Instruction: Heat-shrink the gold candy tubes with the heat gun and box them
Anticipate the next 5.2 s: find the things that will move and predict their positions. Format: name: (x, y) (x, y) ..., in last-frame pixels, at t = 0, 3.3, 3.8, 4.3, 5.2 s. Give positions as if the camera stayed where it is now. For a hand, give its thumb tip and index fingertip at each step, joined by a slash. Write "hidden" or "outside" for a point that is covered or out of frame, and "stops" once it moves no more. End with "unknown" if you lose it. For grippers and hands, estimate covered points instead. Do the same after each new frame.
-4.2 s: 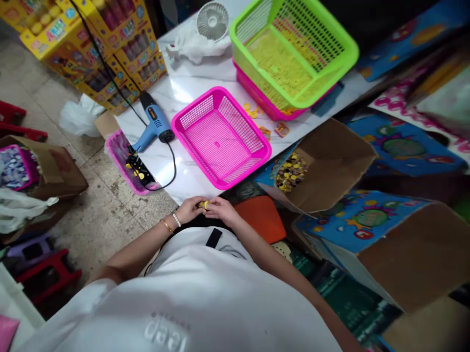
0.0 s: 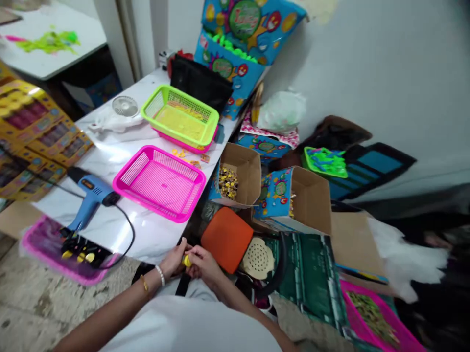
long blue-printed cardboard box of candy tubes: (295, 200) (327, 342) (243, 282) (240, 250) (249, 256)
left hand: (186, 235)/(193, 253) (196, 284)/(205, 272) (179, 295)/(182, 270) (195, 251)/(193, 234) (184, 267)/(178, 264)

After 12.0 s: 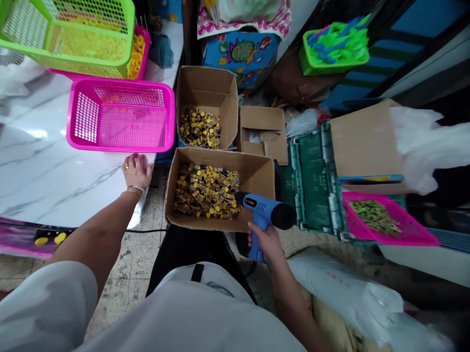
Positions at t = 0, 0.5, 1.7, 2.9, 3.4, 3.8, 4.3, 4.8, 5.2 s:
blue heat gun: (263, 212) (266, 203) hidden (245, 212) (245, 193) (243, 183) (240, 185) (251, 184) (252, 182)

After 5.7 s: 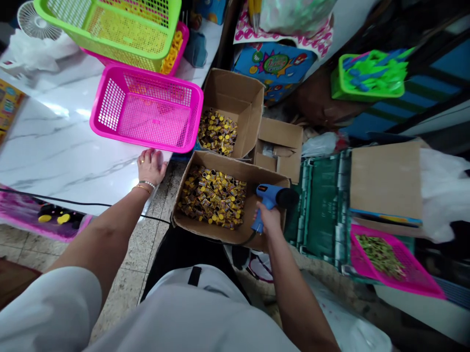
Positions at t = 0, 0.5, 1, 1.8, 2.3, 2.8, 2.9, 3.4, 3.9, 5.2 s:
blue heat gun: (272, 198) (269, 197) (239, 189) (214, 185) (207, 206) (206, 203) (214, 208) (199, 212) (224, 230) (228, 202)
right hand: (257, 205)/(260, 208) (254, 205)/(256, 207) (225, 195)/(227, 199) (202, 194)/(203, 197) (197, 216)/(201, 219) (195, 215)/(200, 219) (202, 220)/(205, 225) (189, 226)/(191, 231) (209, 242)/(212, 243) (217, 213)/(222, 214)

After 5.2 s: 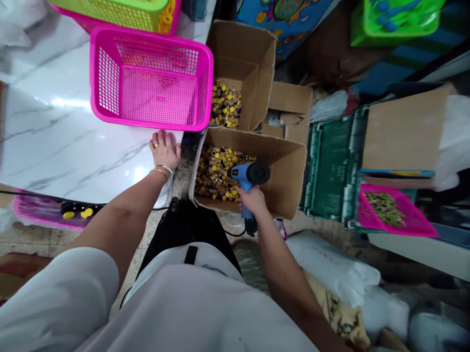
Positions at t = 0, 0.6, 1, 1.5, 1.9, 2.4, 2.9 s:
blue heat gun: (248, 177) (239, 195) (231, 212) (235, 203) (257, 200) (283, 196) (279, 192)
right hand: (237, 190)/(241, 190) (231, 208)/(235, 209) (233, 229)/(239, 221) (235, 223)/(242, 217) unknown

